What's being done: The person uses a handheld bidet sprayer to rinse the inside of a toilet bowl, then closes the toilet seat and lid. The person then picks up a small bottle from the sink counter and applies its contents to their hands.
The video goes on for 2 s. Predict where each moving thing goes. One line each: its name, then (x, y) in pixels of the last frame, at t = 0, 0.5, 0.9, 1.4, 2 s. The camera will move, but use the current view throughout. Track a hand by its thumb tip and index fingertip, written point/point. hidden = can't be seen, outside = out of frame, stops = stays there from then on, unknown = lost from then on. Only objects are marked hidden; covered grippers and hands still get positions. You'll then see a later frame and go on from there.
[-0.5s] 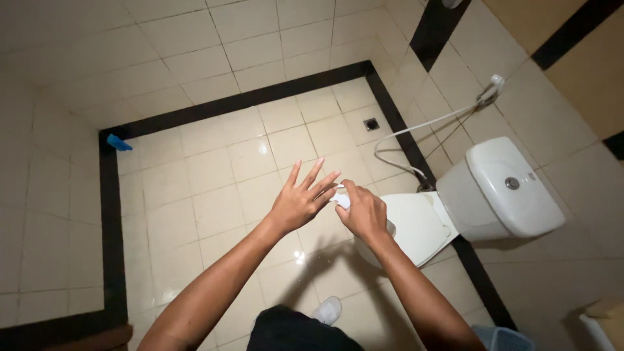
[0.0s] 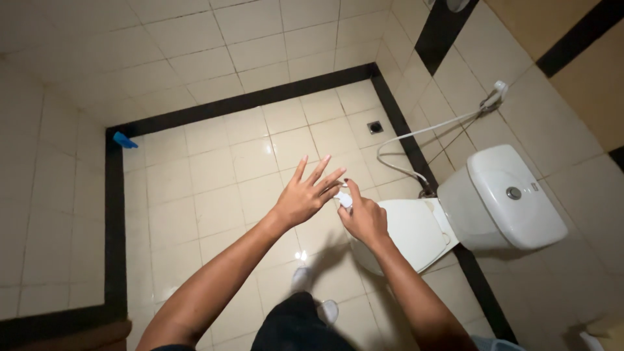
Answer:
small white spray bottle: (344, 199) (348, 187) (356, 179) (397, 183) (462, 203)
left hand: (326, 196)/(339, 183) (339, 188)/(340, 173) (345, 178)/(349, 165) (387, 182)/(393, 169) (442, 213)/(456, 195)
right hand: (342, 208)/(348, 178) (349, 200)/(355, 171) (356, 192)/(364, 163) (392, 193)/(403, 170) (457, 213)/(468, 195)

